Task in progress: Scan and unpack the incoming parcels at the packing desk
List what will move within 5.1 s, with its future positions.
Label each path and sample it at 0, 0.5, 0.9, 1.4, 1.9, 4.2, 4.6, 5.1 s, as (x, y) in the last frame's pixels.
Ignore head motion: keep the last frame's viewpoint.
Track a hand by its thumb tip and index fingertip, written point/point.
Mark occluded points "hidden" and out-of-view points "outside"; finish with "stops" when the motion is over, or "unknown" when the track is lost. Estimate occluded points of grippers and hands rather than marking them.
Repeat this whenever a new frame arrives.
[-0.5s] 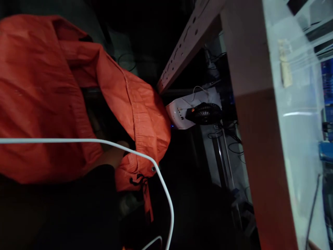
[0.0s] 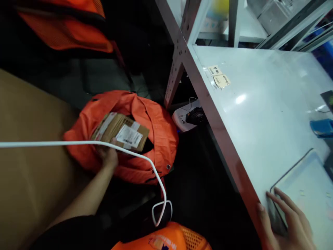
right hand: (258, 204)/(265, 192) outside outside outside outside outside outside outside

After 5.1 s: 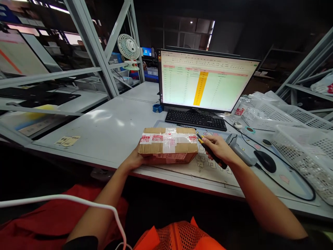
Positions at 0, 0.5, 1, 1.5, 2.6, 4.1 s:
yellow and black utility knife: (212, 151) (217, 161) (212, 146) (203, 143) (244, 140) hidden
cardboard box with red and white tape: (168, 145) (159, 145) (158, 141) (163, 143) (168, 147) (172, 148)
left hand: (157, 156)/(153, 145) (170, 183)/(150, 164) (148, 151)/(134, 134) (151, 155)/(147, 143) (149, 158)/(150, 137) (167, 126)/(163, 132)
right hand: (200, 139)/(202, 147) (209, 145)/(207, 148) (200, 136)/(201, 137) (187, 133)/(191, 139) (219, 141)/(214, 139) (169, 122)/(176, 130)

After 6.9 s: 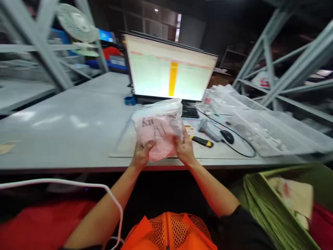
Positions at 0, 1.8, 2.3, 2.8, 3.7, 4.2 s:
grey barcode scanner: (208, 130) (208, 130) (208, 130) (208, 130) (193, 116) (192, 118)
white and pale blue product box: (160, 137) (190, 148) (162, 143) (153, 135) (155, 144) (143, 140)

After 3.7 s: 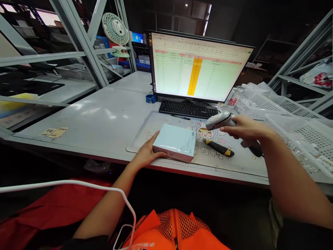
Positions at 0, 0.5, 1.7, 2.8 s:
grey barcode scanner: (223, 122) (220, 122) (227, 134) (227, 134)
white and pale blue product box: (175, 142) (166, 138) (151, 123) (156, 133)
left hand: (166, 154)/(159, 131) (159, 147)/(151, 130) (134, 122)/(145, 122) (145, 124)/(150, 133)
right hand: (220, 131)/(224, 130) (217, 128)/(221, 128) (201, 117)/(204, 113) (198, 123)/(200, 115)

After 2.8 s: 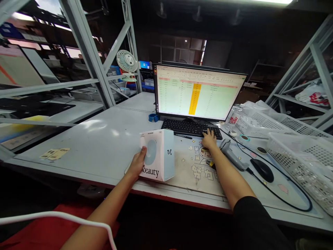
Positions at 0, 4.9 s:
right hand: (201, 141)/(202, 133) (124, 188)/(118, 176)

